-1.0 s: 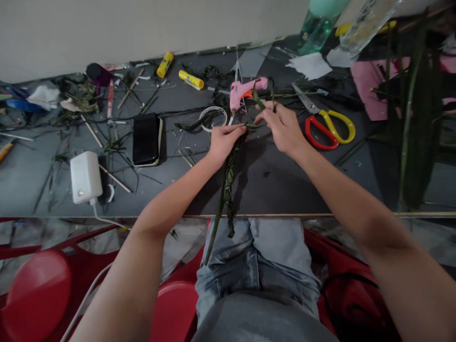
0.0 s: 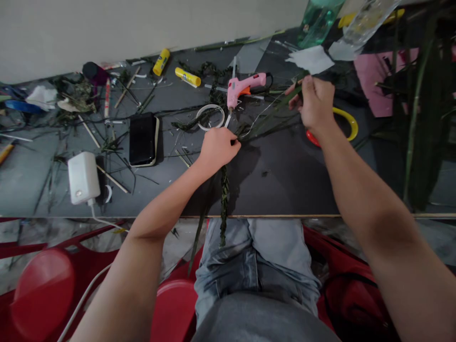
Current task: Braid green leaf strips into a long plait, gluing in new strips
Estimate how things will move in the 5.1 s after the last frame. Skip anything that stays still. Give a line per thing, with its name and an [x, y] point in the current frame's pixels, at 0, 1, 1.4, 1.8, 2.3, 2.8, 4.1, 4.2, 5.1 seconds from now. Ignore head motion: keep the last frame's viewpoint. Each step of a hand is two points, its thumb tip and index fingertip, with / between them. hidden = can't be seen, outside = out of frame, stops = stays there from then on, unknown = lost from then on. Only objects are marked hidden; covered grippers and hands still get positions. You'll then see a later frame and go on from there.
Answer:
green leaf plait with loose strip ends: [225, 179] [206, 179] [202, 183] [198, 183] [204, 172] [218, 173] [221, 168] [224, 170] [227, 178]
left hand: [234, 141]/[236, 145] [232, 130]/[235, 129] [223, 132]/[224, 134] [222, 124]/[225, 126] [228, 126]/[234, 121] [241, 117]/[243, 120] [234, 112]/[239, 117] [240, 117]/[244, 120] [253, 136]/[257, 134]
right hand: [314, 67]/[285, 97] [287, 92]/[288, 109] [289, 84]/[288, 106] [290, 91]/[290, 105] [279, 88]/[278, 109] [257, 106]/[261, 135] [254, 151]/[262, 146] [253, 141]/[257, 136] [259, 111]/[259, 121]

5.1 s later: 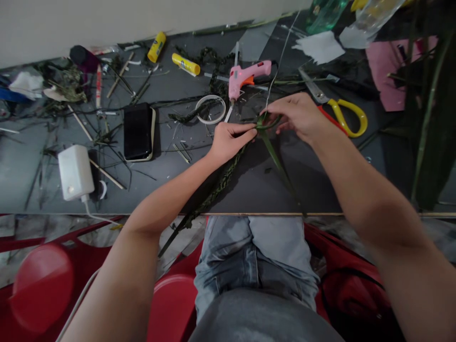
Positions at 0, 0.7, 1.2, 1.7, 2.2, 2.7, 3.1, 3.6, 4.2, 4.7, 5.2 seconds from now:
green leaf plait with loose strip ends: [228, 175] [226, 176] [226, 176] [226, 175] [226, 171] [226, 170] [226, 164] [229, 167] [230, 172] stops
left hand: [256, 130]/[260, 127] [260, 143]/[263, 146] [259, 146]/[264, 148] [262, 143]/[264, 143] [250, 120]/[250, 117] [249, 120]/[251, 119] [241, 109]/[243, 114] [243, 112]/[245, 113] [255, 121]/[254, 113] [256, 120]/[254, 111] [256, 117]/[257, 118]
right hand: [263, 103]/[263, 114] [259, 136]/[261, 132] [269, 142]/[266, 142] [265, 124]/[261, 131] [248, 124]/[256, 123] [256, 123]/[261, 122] [257, 135]/[262, 133] [246, 131]/[255, 130] [252, 111]/[252, 109] [250, 115]/[259, 99] [248, 128]/[257, 110]

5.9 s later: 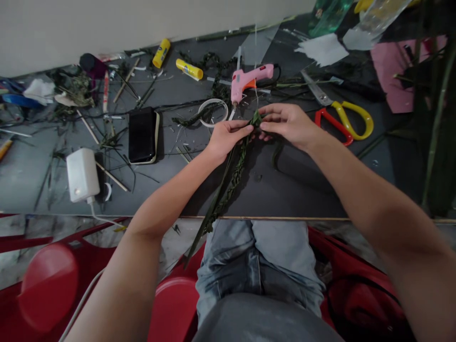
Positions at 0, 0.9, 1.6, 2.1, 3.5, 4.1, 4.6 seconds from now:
green leaf plait with loose strip ends: [237, 173] [234, 173] [235, 172] [239, 173] [247, 175] [250, 174] [250, 175]
left hand: [256, 124]/[255, 124] [254, 122]/[256, 123] [255, 118]/[257, 121] [260, 120]/[260, 122] [250, 123]/[248, 119] [247, 123]/[251, 122] [244, 126]/[254, 120]
right hand: [254, 128]/[254, 117] [245, 135]/[256, 135] [249, 128]/[260, 139] [243, 144]/[247, 137] [241, 134]/[251, 127] [244, 129]/[257, 127] [243, 130]/[258, 127]

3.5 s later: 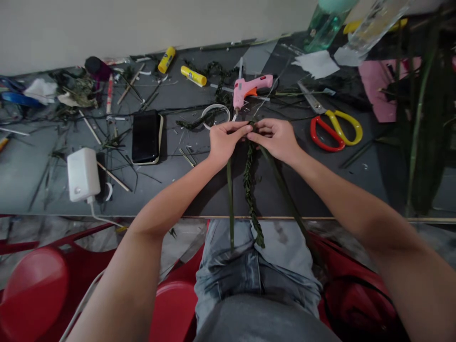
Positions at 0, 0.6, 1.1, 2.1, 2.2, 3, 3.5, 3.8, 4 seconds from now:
left hand: [251, 127]/[250, 123] [248, 127]/[252, 126] [245, 130]/[254, 125] [251, 131]/[254, 126] [252, 133]/[255, 128] [257, 136]/[258, 131] [249, 129]/[252, 121] [256, 129]/[257, 121] [257, 129]/[256, 122]
right hand: [244, 137]/[253, 131] [246, 133]/[257, 132] [245, 134]/[259, 132] [254, 140]/[258, 136] [253, 140]/[259, 137] [249, 129]/[265, 141] [252, 124]/[252, 129] stops

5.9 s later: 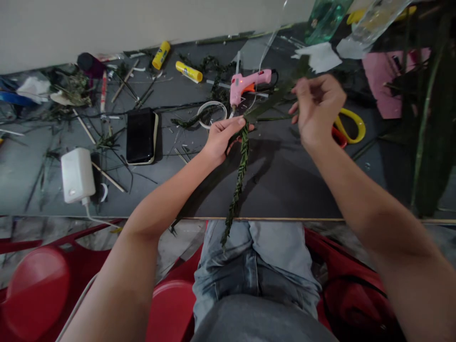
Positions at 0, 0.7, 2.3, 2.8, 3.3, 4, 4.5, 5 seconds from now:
green leaf plait with loose strip ends: [242, 173] [244, 178] [241, 187] [240, 187] [237, 186] [240, 183] [246, 171] [255, 175]
left hand: [244, 115]/[247, 122] [251, 124]/[248, 122] [248, 140]/[248, 144] [249, 138]/[248, 143] [251, 135]/[248, 140] [260, 133]/[257, 133] [236, 111]/[238, 109] [243, 118]/[245, 115]
right hand: [266, 89]/[259, 101] [272, 99]/[263, 119] unknown

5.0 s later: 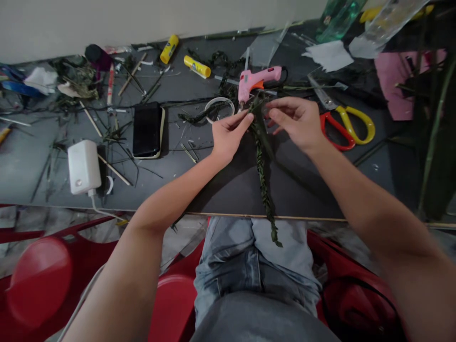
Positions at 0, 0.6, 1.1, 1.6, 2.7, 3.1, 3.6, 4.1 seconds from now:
green leaf plait with loose strip ends: [261, 173] [263, 177] [260, 171] [263, 180] [262, 179] [264, 179] [268, 180] [269, 180]
left hand: [253, 114]/[254, 111] [259, 121]/[262, 118] [250, 112]/[249, 107] [261, 124]/[260, 119] [256, 118]/[255, 116] [262, 125]/[260, 119] [264, 131]/[260, 120] [263, 127]/[261, 117]
right hand: [269, 109]/[265, 107] [262, 112]/[258, 119] [261, 128]/[262, 132] [257, 121]/[261, 114] [256, 133]/[263, 132] [258, 121]/[262, 120] [253, 127]/[262, 126] [254, 125]/[263, 129]

